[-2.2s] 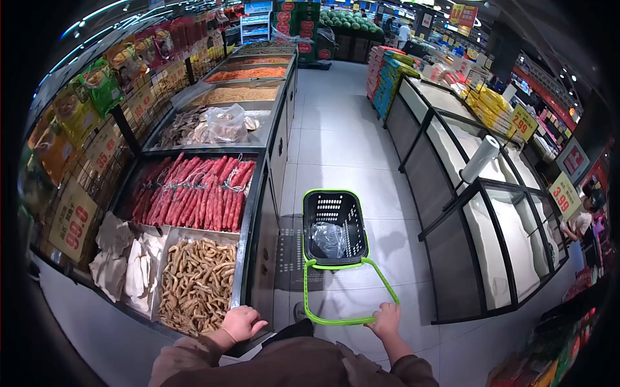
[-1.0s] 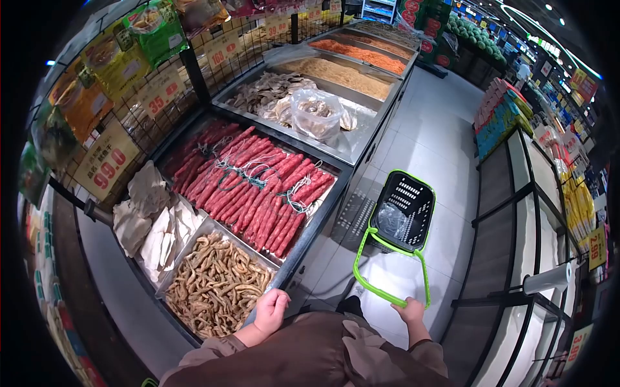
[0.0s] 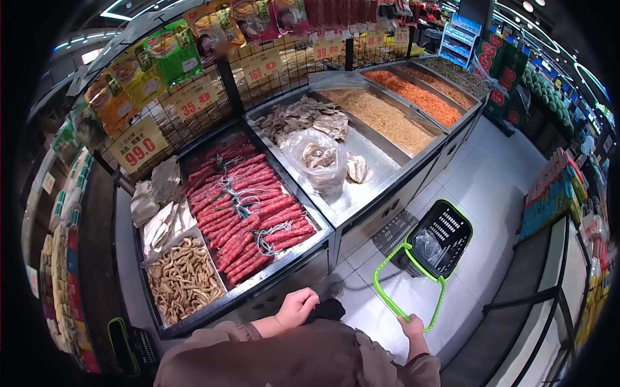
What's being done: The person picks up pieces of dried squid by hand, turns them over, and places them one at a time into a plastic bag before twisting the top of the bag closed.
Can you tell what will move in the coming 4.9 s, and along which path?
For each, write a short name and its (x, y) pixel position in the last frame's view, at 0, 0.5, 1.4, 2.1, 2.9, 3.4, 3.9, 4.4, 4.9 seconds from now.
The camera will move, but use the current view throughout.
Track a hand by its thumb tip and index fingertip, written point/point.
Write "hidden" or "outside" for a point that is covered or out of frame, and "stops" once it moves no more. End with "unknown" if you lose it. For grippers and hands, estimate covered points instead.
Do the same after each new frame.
black shopping basket with green handle: (436, 242) (446, 218) (454, 193) (438, 161) stops
left hand: (317, 297)/(316, 302) (341, 237)/(341, 245) (355, 204)/(353, 207) (361, 164)/(357, 157) (359, 156)/(359, 156) (370, 163)/(368, 164) (372, 163)/(369, 161) (374, 157)/(365, 149) (372, 169)/(365, 163)
right hand: (397, 318)/(407, 321) (425, 288)/(432, 288) (425, 253)/(427, 254) (349, 159)/(341, 148) (354, 153)/(350, 151) (354, 146)/(351, 143) (354, 143)/(353, 141) (360, 135)/(355, 132) (359, 152)/(352, 148)

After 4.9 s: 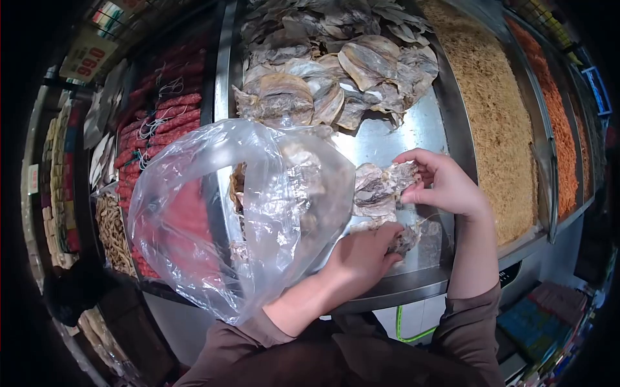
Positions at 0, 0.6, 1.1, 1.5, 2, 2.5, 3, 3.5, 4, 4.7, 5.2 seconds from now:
dried squid with white center: hidden (373, 196) (378, 198) (443, 141) hidden hidden hidden hidden hidden hidden hidden
left hand: (395, 258)/(396, 228) (411, 279)/(407, 258) (405, 255)/(408, 232) (406, 263)/(401, 229) (402, 259)/(397, 203) (389, 238)/(398, 214) (406, 268)/(405, 256) (377, 229)/(376, 217) (380, 231)/(377, 208) (386, 241)/(377, 224) (382, 239)/(375, 224)
right hand: (404, 199)/(399, 172) (395, 242)/(386, 220) (383, 201)/(392, 179) (466, 133)/(463, 122) (390, 215)/(380, 203) (401, 212)/(388, 186) (427, 172)/(429, 162) (419, 228)/(416, 212) (397, 194)/(396, 181) (373, 217)/(363, 189) (435, 147)/(441, 134)

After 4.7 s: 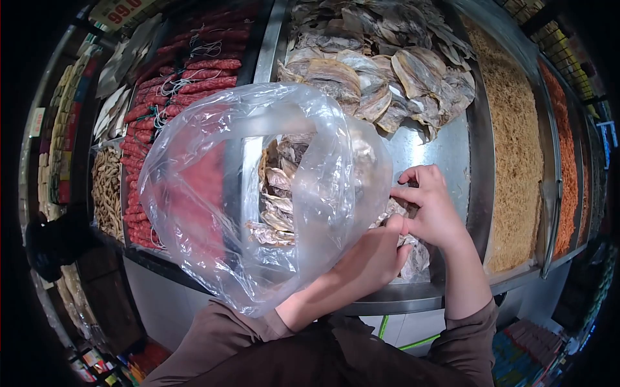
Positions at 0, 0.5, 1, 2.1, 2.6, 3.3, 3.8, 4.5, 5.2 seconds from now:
pale round dried squid: hidden hidden hidden hidden hidden (417, 237) (423, 199) (444, 185) (446, 185)
left hand: (407, 247)/(401, 229) (403, 245)/(398, 228) (393, 229)/(393, 208) (409, 262)/(431, 263) (403, 248)/(414, 215) (409, 228)/(406, 197) (409, 251)/(411, 202) (403, 241)/(405, 211) (402, 241)/(403, 207)
right hand: (395, 222)/(392, 193) (469, 166)/(474, 155) (440, 190)/(446, 175) (434, 213)/(431, 208) (428, 205)/(435, 188) (422, 220)/(420, 208) (433, 208)/(436, 198) (474, 160)/(474, 154) (479, 161)/(478, 152)

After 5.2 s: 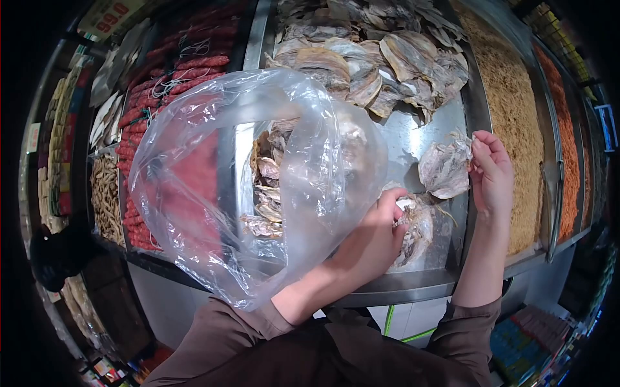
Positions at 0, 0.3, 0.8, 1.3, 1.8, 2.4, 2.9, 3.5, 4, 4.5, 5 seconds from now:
yellowish dried squid: hidden hidden hidden hidden hidden hidden hidden hidden (412, 176) (419, 164) (433, 147)
pale round dried squid: (445, 168) (446, 172) (452, 112) (437, 61) (403, 59) stops
small grayish dried squid: hidden hidden hidden hidden hidden hidden hidden hidden (406, 250) (409, 254) (418, 240)
left hand: (402, 228)/(401, 193) (401, 224)/(398, 192) (405, 226)/(399, 189) (411, 223)/(402, 186) (413, 232)/(407, 195) (417, 236)/(410, 195) (428, 253)/(419, 245) (421, 240)/(415, 229) (424, 241)/(412, 228) (423, 237)/(411, 224) (426, 239)/(418, 228)
right hand: (477, 142)/(475, 133) (474, 141)/(472, 134) (482, 136)/(478, 127) (472, 87)/(469, 81) (395, 23)/(421, 12) (364, 18)/(376, 12) (419, 229)/(420, 190) (414, 208)/(420, 174) (429, 175)/(435, 162) (438, 163)/(437, 155) (460, 151)/(459, 143)

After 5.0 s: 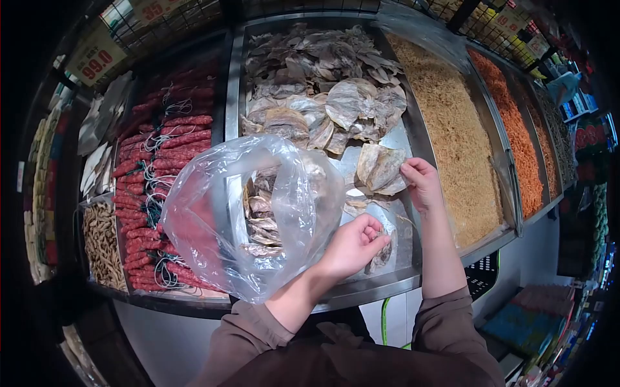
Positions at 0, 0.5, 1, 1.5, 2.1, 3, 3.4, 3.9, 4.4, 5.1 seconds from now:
yellowish dried squid: (381, 169) (379, 170) (391, 159) (379, 194) hidden hidden hidden hidden hidden hidden
small grayish dried squid: (381, 242) (387, 245) (393, 218) (401, 251) (396, 240) (400, 188) (385, 217) (385, 226) hidden hidden
dried squid with white center: (356, 203) (356, 203) (356, 203) (361, 197) (366, 191) (395, 238) (392, 194) (401, 175) (408, 159) (393, 242)
left hand: (387, 239)/(379, 233) (389, 241)/(379, 234) (378, 227)/(370, 219) (387, 255)/(383, 241) (382, 237)/(376, 228) (367, 213)/(361, 202) (371, 223)/(371, 210) (367, 232)/(359, 198) (364, 232)/(366, 205) (369, 234)/(368, 229)
right hand: (402, 167)/(401, 161) (402, 166)/(401, 162) (413, 159)/(407, 153) (399, 172)/(394, 164) (381, 202)/(387, 184) (405, 224)/(400, 209) (395, 181)/(392, 173) (382, 210)/(382, 201) (432, 156)/(431, 151) (387, 224)/(388, 215)

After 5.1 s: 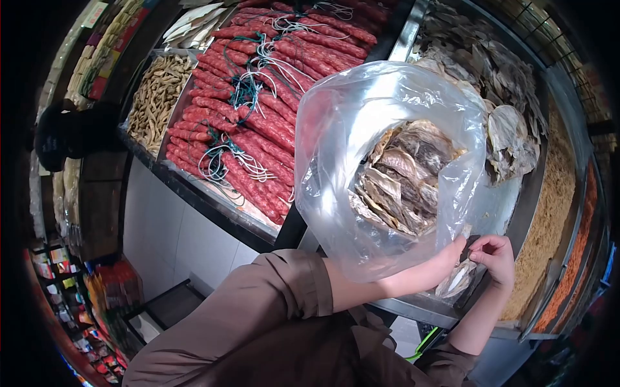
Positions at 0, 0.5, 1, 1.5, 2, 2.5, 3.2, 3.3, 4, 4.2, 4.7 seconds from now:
yellowish dried squid: hidden (449, 245) (449, 245) (449, 245) (449, 245) (449, 245) (448, 238) (445, 238) (492, 211) stops
small grayish dried squid: hidden (475, 307) (404, 153) (400, 167) (400, 167) hidden hidden hidden hidden hidden hidden
dried squid with white center: (457, 277) (502, 254) (474, 247) (474, 241) (488, 222) (406, 173) (402, 166) stops
left hand: (443, 255)/(447, 250) (482, 306)/(496, 292) (432, 163)/(479, 155) (406, 384)/(429, 367) (430, 355)/(442, 347) (419, 351)/(426, 342) (414, 353)/(421, 348) (415, 354)/(423, 348) (430, 357)/(436, 350) unknown
right hand: (468, 260)/(473, 252) (509, 247)/(508, 240) (502, 232)/(503, 228) (507, 226)/(506, 224) (516, 226)/(516, 225) (463, 177)/(477, 171) (442, 256)/(466, 219) (441, 253)/(464, 218) (501, 207)/(504, 206) stops

